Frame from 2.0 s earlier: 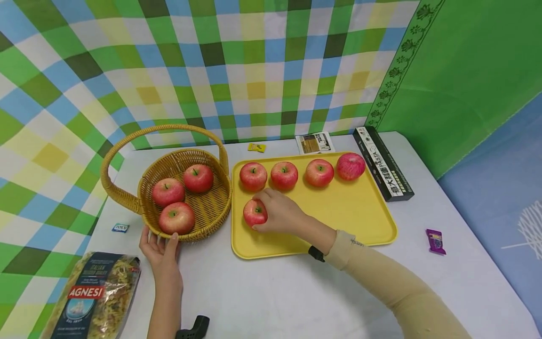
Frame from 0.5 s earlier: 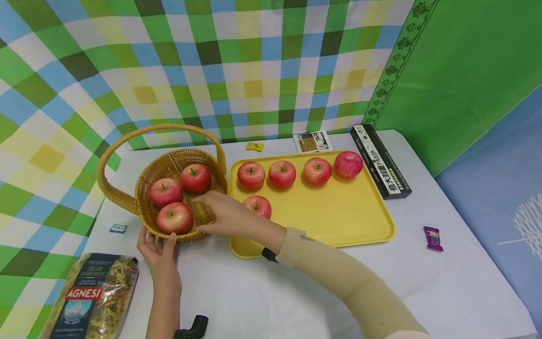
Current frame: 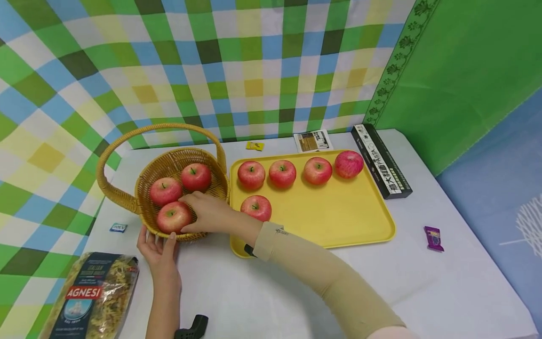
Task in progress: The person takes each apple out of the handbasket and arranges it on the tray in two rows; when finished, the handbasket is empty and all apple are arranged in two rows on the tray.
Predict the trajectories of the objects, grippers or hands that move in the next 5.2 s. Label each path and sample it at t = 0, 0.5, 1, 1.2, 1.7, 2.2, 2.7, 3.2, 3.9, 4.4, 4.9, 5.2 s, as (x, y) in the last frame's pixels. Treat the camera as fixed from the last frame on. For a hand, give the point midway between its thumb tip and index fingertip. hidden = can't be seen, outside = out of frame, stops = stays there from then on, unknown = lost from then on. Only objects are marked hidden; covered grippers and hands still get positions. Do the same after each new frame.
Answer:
red and pale yellow apple: (174, 218) (173, 218) (172, 217) (173, 217) (177, 212) (191, 206) (229, 193) (277, 193) (290, 204) stops
right hand: (183, 217) (175, 217) (176, 216) (177, 215) (181, 211) (195, 204) (235, 193) (283, 193) (294, 205) (295, 206) (295, 198) (284, 189)

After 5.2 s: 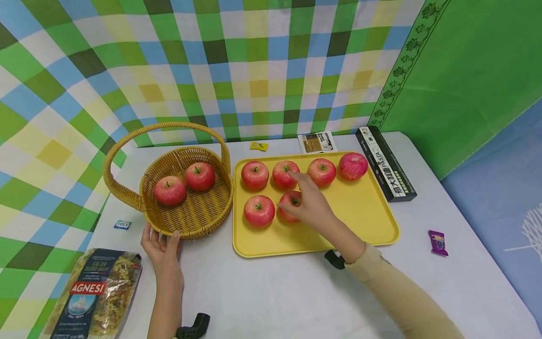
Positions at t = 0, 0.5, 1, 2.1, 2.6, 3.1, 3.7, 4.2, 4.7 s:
red apple: (200, 176) (200, 176) (200, 176) (198, 175) (197, 175) (194, 175) (205, 191) (278, 179) (331, 199)
right hand: (287, 190) (236, 192) (206, 187) (200, 174) (201, 176) (198, 174) (210, 190) (284, 182) (338, 200)

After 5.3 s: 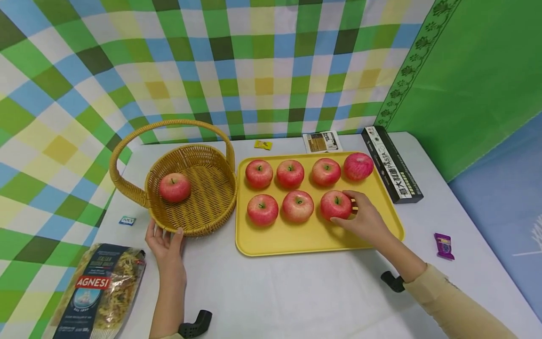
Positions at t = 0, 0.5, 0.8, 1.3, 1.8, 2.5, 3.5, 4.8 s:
right hand: (342, 207) (342, 206) (341, 205) (341, 205) (340, 204) (347, 195) (257, 195) (183, 188)

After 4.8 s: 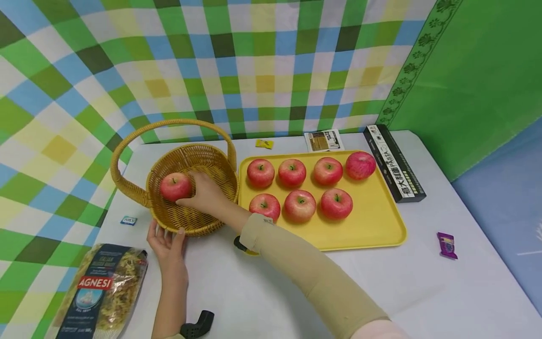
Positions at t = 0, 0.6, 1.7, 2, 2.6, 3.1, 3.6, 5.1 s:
red apple: (176, 187) (174, 186) (174, 186) (172, 187) (175, 184) (195, 184) (247, 173) (377, 203)
right hand: (184, 188) (178, 188) (178, 186) (177, 188) (181, 185) (202, 183) (254, 175) (386, 202)

